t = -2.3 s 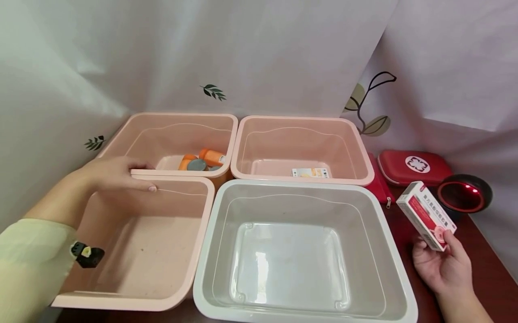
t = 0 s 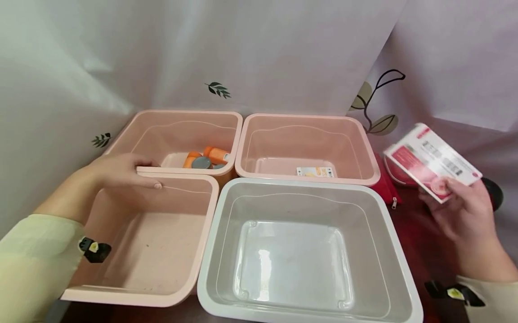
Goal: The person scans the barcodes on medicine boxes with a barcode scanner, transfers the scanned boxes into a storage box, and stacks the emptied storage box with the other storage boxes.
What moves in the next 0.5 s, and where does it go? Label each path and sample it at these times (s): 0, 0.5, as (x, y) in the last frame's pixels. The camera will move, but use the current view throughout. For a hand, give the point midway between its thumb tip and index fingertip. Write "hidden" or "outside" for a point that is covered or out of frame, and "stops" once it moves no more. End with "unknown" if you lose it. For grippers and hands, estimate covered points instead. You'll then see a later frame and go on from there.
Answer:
red and white medicine box: (431, 162) (357, 133)
right hand: (448, 171) (373, 136)

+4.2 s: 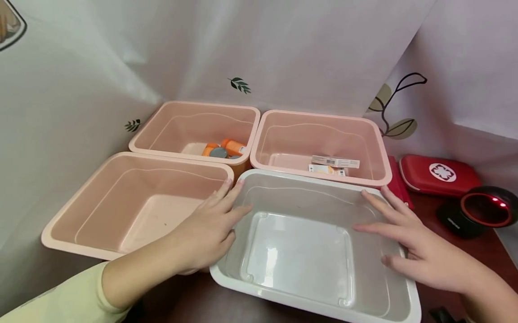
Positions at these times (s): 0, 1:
light grey plastic storage box: (311, 244) (336, 251)
left hand: (238, 216) (238, 229)
right hand: (370, 242) (431, 252)

